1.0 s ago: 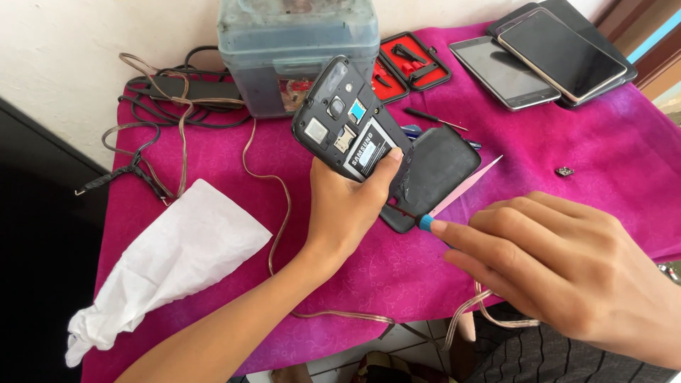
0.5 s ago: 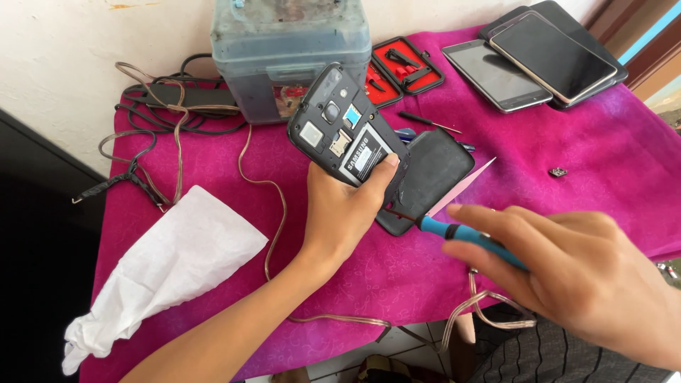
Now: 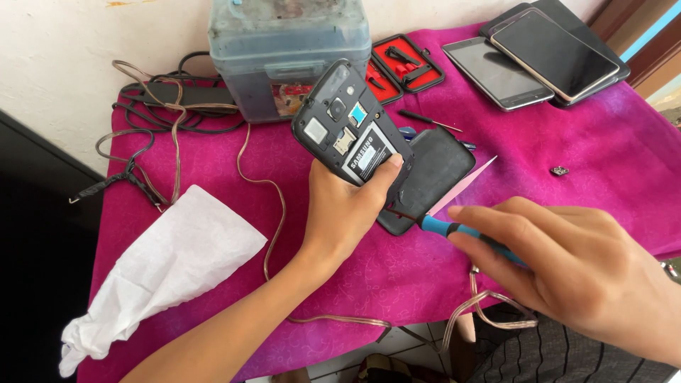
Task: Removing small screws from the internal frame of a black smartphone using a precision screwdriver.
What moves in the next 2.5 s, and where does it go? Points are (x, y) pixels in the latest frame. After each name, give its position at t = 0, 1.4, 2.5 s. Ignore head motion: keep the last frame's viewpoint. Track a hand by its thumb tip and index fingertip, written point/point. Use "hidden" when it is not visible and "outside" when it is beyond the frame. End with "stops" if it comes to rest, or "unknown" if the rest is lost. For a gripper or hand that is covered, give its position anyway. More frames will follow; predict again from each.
black Samsung smartphone with exposed battery: (351, 130) (355, 130) (370, 128)
blue precision screwdriver: (464, 233) (439, 234) (477, 259)
left hand: (394, 158)/(389, 160) (396, 159)/(391, 161) (411, 167)/(391, 158)
right hand: (458, 253)/(463, 208) (449, 267)/(449, 243) (445, 274)/(467, 246)

